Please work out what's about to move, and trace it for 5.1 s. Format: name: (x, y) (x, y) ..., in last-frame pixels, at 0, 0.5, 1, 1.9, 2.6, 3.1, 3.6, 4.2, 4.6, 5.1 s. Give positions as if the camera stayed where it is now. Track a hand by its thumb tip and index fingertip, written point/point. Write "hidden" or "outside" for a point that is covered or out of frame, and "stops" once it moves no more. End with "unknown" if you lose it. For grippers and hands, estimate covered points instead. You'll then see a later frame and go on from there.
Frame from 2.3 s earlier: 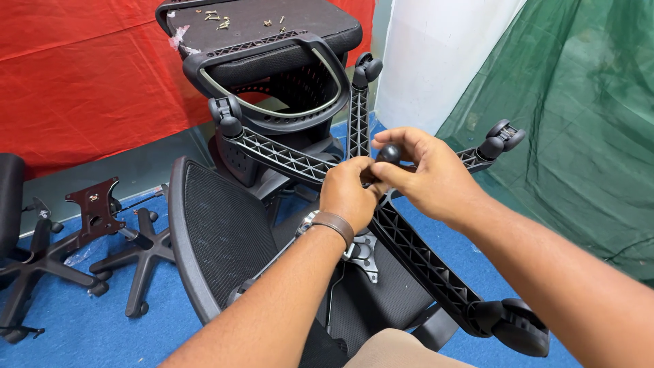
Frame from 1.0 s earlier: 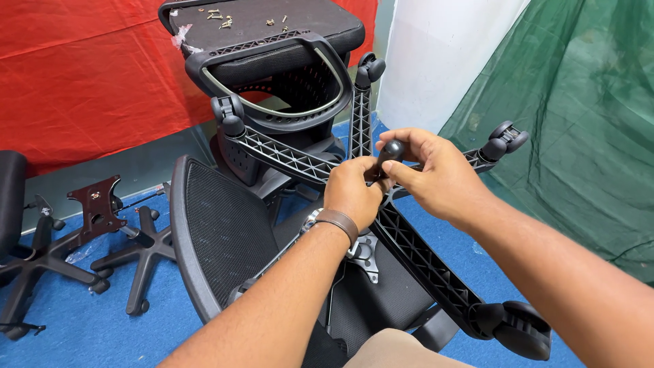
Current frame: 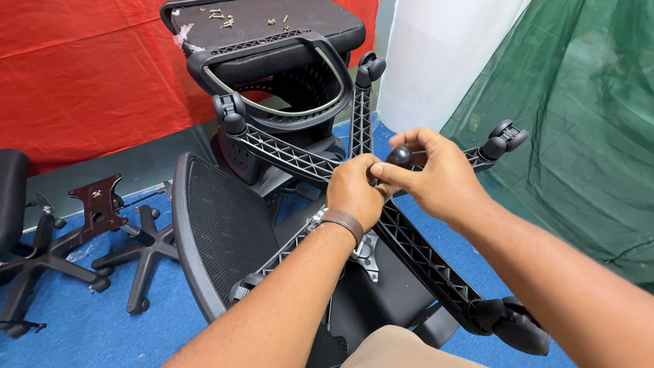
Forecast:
right hand: (381, 169)/(393, 154) (380, 168)/(391, 153) (381, 169)/(385, 149) (382, 168)/(387, 152) (387, 168)/(382, 148) (379, 172)/(379, 153) (376, 174)/(394, 160) (380, 171)/(391, 154) (378, 172)/(386, 147) (381, 170)/(382, 146)

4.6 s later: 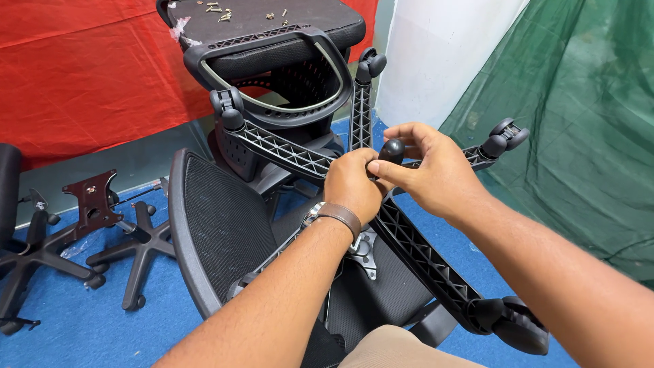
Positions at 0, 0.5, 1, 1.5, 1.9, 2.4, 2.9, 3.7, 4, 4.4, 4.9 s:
black-handled screwdriver: (388, 157) (390, 156) (392, 160) (390, 161) (386, 157) (386, 155) (403, 153) (409, 138) (402, 147) (390, 155) (391, 166)
left hand: (394, 179)/(381, 169) (392, 179)/(381, 168) (395, 182)/(385, 171) (394, 184)/(383, 173) (393, 179)/(383, 168) (394, 179)/(380, 164) (390, 187)/(374, 169) (354, 222)/(334, 218) (364, 224)/(339, 221) (391, 190)/(376, 173) (393, 193)/(382, 178)
right hand: (378, 168)/(386, 143) (380, 166)/(382, 142) (382, 170)/(380, 145) (383, 174)/(374, 150) (381, 169)/(383, 152) (380, 166)/(385, 148) (386, 160)/(392, 142) (396, 126)/(400, 118) (388, 142)/(391, 135) (381, 160)/(392, 144) (375, 174)/(393, 161)

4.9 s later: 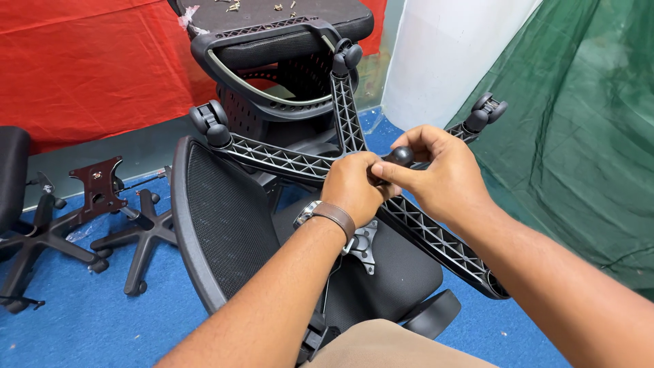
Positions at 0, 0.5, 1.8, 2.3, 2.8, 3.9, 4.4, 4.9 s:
black-handled screwdriver: (394, 163) (396, 159) (392, 168) (386, 170) (383, 168) (385, 167) (380, 161) (384, 157)
right hand: (378, 170)/(397, 158) (381, 167)/(393, 152) (373, 172)/(396, 165) (374, 180)/(388, 164) (383, 182)/(372, 158) (378, 178)/(381, 160) (380, 169)/(381, 151) (384, 163)/(388, 146)

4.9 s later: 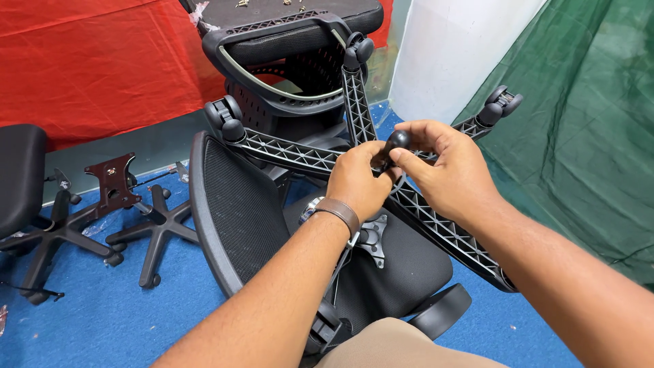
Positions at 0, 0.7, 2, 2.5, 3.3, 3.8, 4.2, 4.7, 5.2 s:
black-handled screwdriver: (392, 148) (413, 148) (398, 146) (400, 150) (397, 147) (399, 147) (402, 149) (402, 149) (408, 152)

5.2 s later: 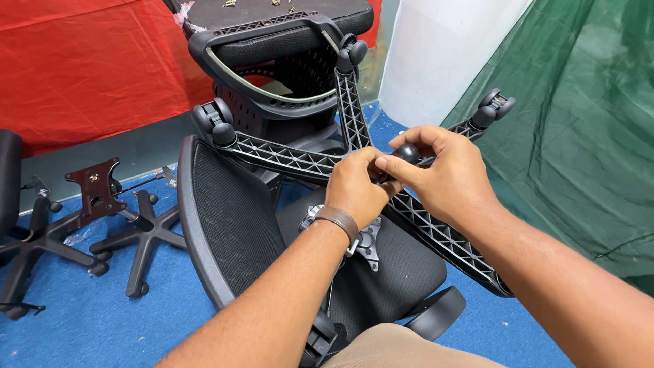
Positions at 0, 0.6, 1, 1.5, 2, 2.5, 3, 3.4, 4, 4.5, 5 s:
right hand: (386, 165)/(398, 152) (395, 156)/(397, 138) (386, 153)/(397, 145) (392, 148)/(396, 134) (384, 158)/(381, 134) (392, 154)/(393, 135) (392, 151)/(392, 137) (385, 152)/(390, 132) (387, 160)/(392, 143) stops

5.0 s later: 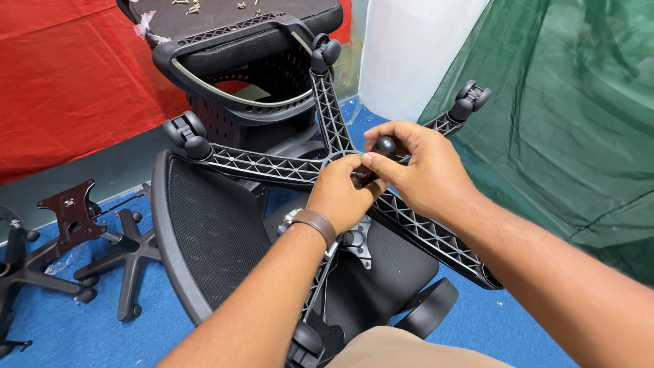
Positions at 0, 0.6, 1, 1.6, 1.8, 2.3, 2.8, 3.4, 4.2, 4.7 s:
black-handled screwdriver: (378, 155) (376, 152) (381, 155) (380, 153) (379, 152) (374, 153) (378, 150) (376, 181) (398, 153) (405, 151)
black five-legged chair base with casters: (353, 176) (353, 176) (353, 176) (353, 176) (353, 176) (353, 176) (353, 176) (349, 168) (336, 154) (343, 161)
left hand: (385, 183)/(377, 173) (382, 177)/(375, 174) (383, 183)/(374, 173) (380, 183)/(376, 180) (381, 180)/(374, 171) (378, 181)/(373, 172) (362, 201)/(344, 175) (334, 274)/(299, 268) (354, 268)/(316, 262) (392, 267)/(348, 265)
right hand: (369, 161)/(371, 144) (367, 161)/(359, 134) (366, 161)/(366, 148) (368, 159)/(360, 139) (367, 162)/(371, 145) (360, 163)/(370, 144) (365, 156)/(364, 142) (348, 194)/(355, 189) (359, 158)/(364, 163) (366, 157)/(369, 161)

